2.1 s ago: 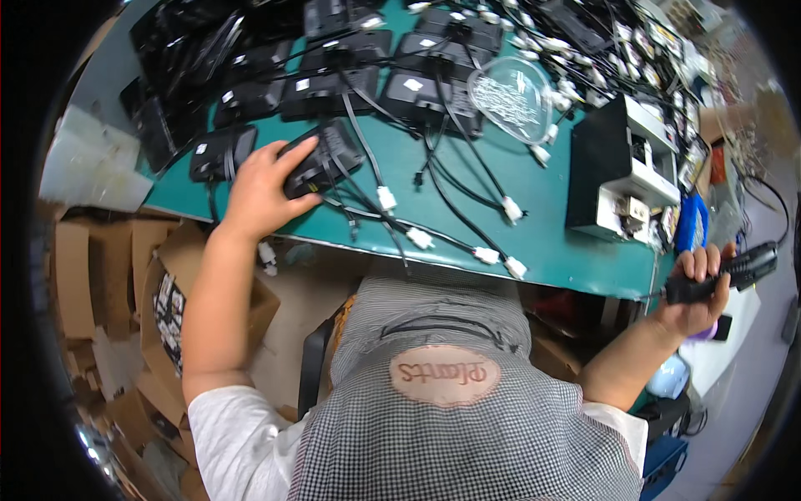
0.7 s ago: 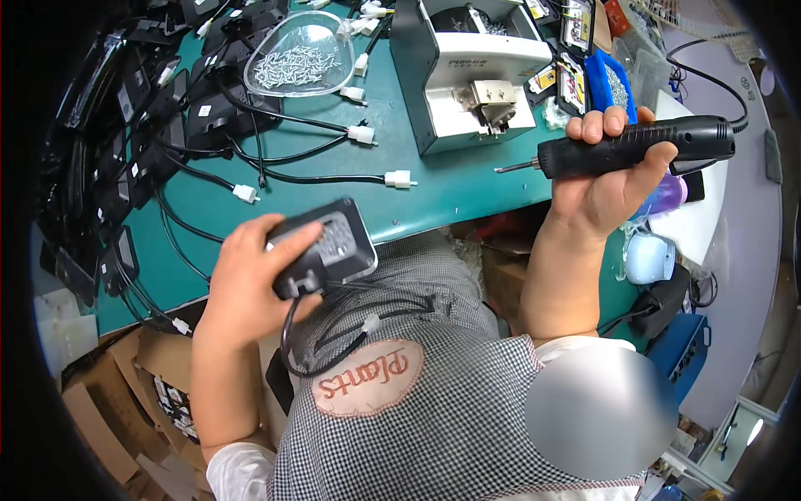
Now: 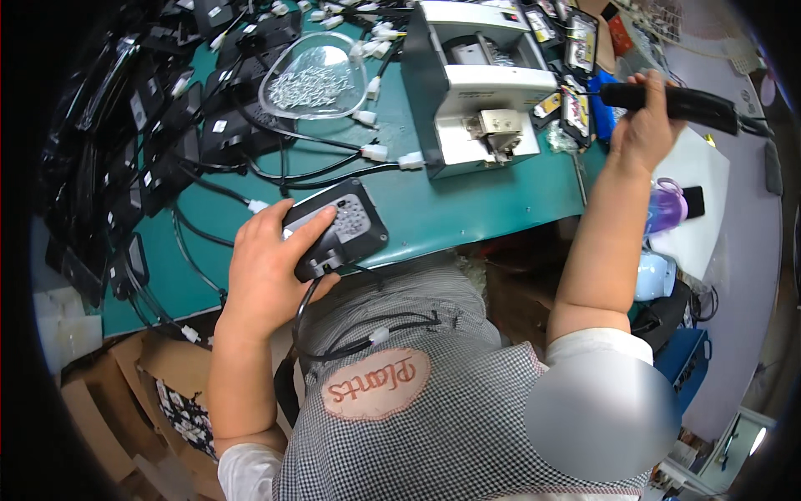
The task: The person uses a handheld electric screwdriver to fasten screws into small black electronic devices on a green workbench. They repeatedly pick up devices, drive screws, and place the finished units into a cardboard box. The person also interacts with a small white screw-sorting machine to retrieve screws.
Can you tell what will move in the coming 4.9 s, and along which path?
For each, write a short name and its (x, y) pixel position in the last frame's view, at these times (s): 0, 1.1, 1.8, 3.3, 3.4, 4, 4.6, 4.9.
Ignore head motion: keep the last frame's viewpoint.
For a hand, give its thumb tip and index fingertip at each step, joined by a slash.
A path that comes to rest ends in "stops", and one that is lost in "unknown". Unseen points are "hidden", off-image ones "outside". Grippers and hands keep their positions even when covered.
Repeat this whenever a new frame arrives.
black electric screwdriver: (671, 104) (634, 174) (609, 145) (462, 124) (464, 122) (632, 154) (621, 119) (558, 210)
black electronic device with cable: (328, 230) (360, 225) stops
left hand: (323, 280)/(330, 213) (356, 270)/(365, 207) (355, 269)/(364, 206) (363, 273)/(372, 216) stops
right hand: (650, 75)/(667, 83) (681, 266)/(651, 133) (692, 212)/(602, 107) (506, 218)/(408, 116) (508, 213)/(407, 114) (718, 274)/(646, 111) (690, 198)/(591, 95) (632, 297)/(524, 173)

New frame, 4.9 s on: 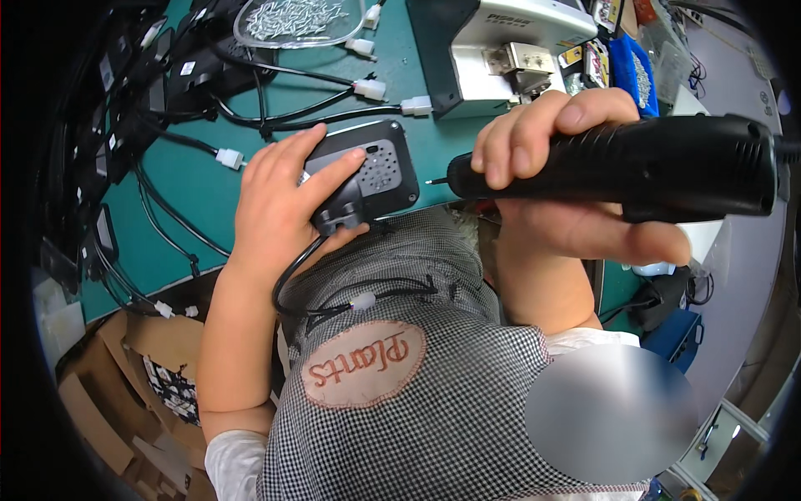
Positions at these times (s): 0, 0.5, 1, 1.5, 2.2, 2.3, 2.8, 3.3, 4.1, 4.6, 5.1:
black electric screwdriver: (613, 165) (563, 202) (584, 177) (675, 95) (423, 67) (364, 36) (312, 19) (324, 11) (358, 38) (378, 36) (333, 41)
black electronic device with cable: (350, 175) (344, 178) (343, 177) (354, 173) (337, 180) (337, 174) (335, 174) (330, 172) (322, 187) stops
left hand: (345, 227)/(361, 157) (345, 227)/(361, 157) (343, 227)/(359, 157) (345, 228)/(361, 156) (339, 234)/(330, 195) (344, 227)/(336, 190) (351, 223)/(344, 185) (340, 226)/(336, 190) (270, 156)/(286, 151) (251, 172)/(294, 186) (260, 206)/(242, 173)
right hand: (678, 281)/(581, 112) (612, 308)/(489, 149) (645, 294)/(542, 138) (735, 197)/(669, 57) (658, 199)/outside (602, 144)/(278, 21) (467, 85)/(261, 47) (474, 54)/(289, 18) (704, 159)/outside (707, 86)/outside (620, 98)/outside

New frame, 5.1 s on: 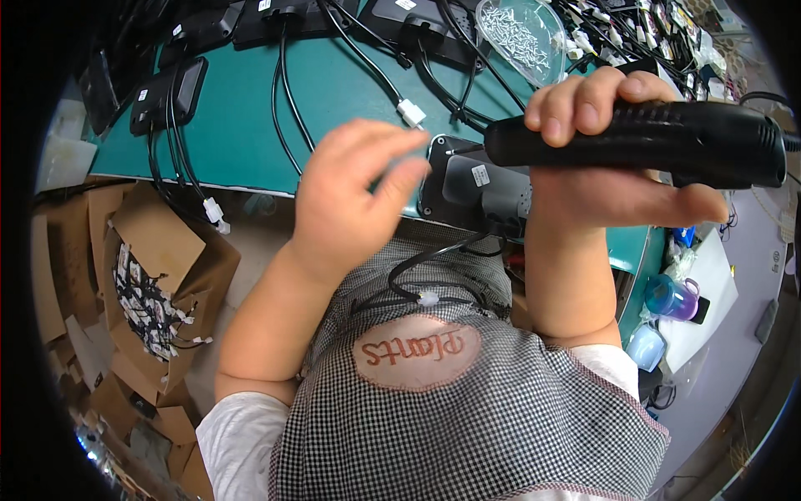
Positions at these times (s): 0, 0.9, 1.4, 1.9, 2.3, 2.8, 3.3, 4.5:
black electric screwdriver: (632, 138) (584, 89) (734, 264) (716, 256) (716, 261) (713, 267) (711, 275) (697, 258)
black electronic device with cable: (488, 190) (487, 200) (513, 190) (506, 188) (500, 187) (501, 186) (498, 183) (482, 163)
left hand: (435, 175)/(428, 135) (451, 240)/(472, 194) (462, 222)/(485, 179) (446, 214)/(477, 177) (436, 207)/(472, 173) (434, 207)/(472, 173) (434, 207)/(473, 172) (423, 188)/(458, 153)
right hand: (712, 243)/(643, 85) (610, 203)/(483, 71) (745, 342)/(753, 244) (724, 322)/(725, 234) (706, 331)/(722, 235) (688, 332)/(711, 230) (689, 333)/(712, 231) (711, 254)/(699, 236)

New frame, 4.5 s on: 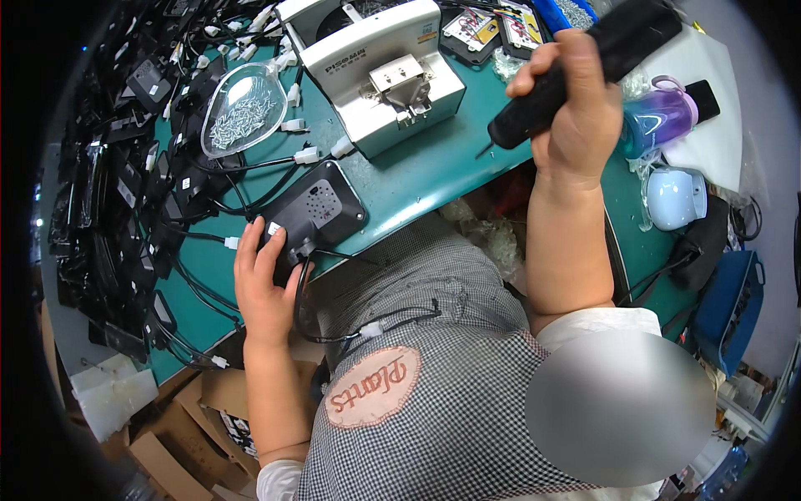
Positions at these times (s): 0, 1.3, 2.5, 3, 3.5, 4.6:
black electric screwdriver: (582, 69) (485, 20) (500, 63) (503, 66) (507, 97) (572, 88)
black electronic device with cable: (304, 219) (254, 214) stops
white and dark gray screw feeder machine: (373, 69) (349, 6) (357, 36) (359, 41) (378, 54) (376, 55)
left hand: (297, 267)/(281, 233) (299, 10)/(268, 30) (312, 45)/(314, 47) (311, 59)/(315, 55) (359, 106)/(350, 97) (295, 227)/(279, 196)
right hand: (589, 43)/(556, 41) (450, 18)/(440, 10) (484, 74)/(468, 57) (492, 76)/(472, 52) (508, 93)/(488, 76) (598, 76)/(560, 52)

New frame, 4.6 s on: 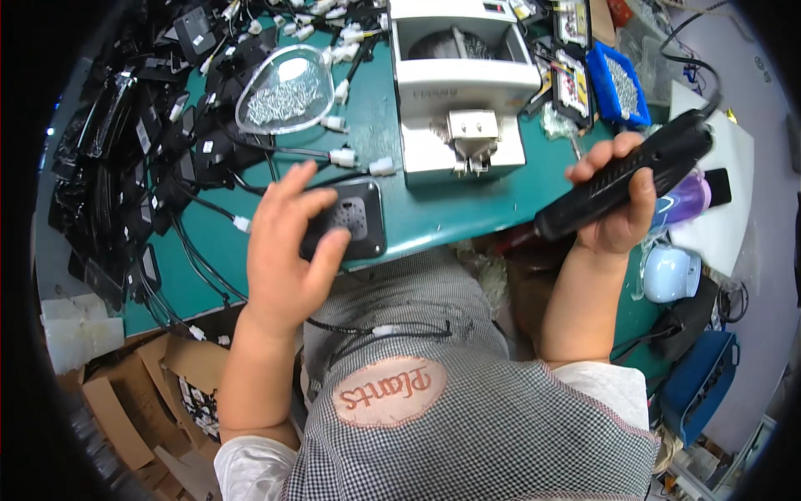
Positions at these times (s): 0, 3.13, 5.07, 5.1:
black electric screwdriver: (623, 178) hidden (548, 124) (548, 124)
black electronic device with cable: (328, 223) (327, 243) (330, 218) (330, 219)
left hand: (333, 233)/(326, 197) (325, 289)/(322, 258) (321, 256)/(323, 223) (322, 255)/(323, 222)

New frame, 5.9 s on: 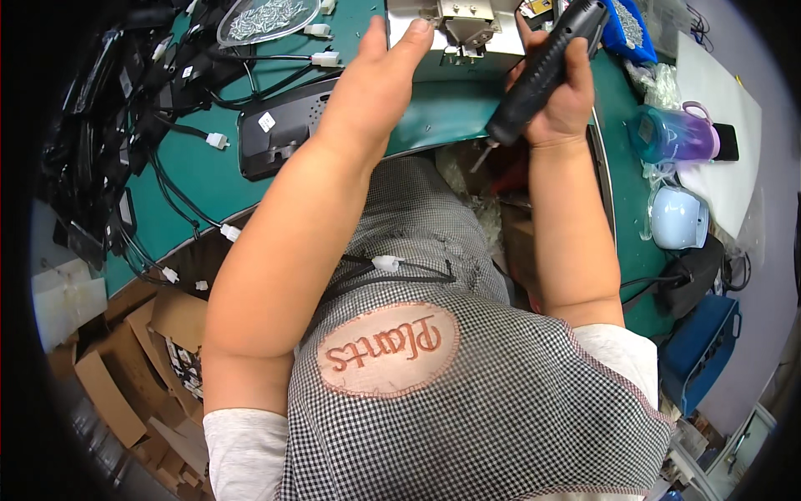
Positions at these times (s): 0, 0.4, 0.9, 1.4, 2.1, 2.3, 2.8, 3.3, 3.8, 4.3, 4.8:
black electric screwdriver: (547, 69) (558, 32) (557, 2) outside (555, 17) (566, 24) outside (541, 16) outside outside outside
white and dark gray screw feeder machine: (457, 28) outside outside outside outside outside outside outside outside outside outside
thin manual screwdriver: hidden hidden hidden hidden hidden hidden hidden hidden (234, 3) outside outside
left hand: (425, 32)/(387, 25) outside outside outside outside (52, 192)/(53, 193) (61, 269)/(61, 276) (54, 309)/(59, 309) (173, 63)/(172, 26) outside outside
right hand: (591, 47)/(539, 40) outside outside outside outside outside (576, 6)/(578, 9) outside outside outside outside

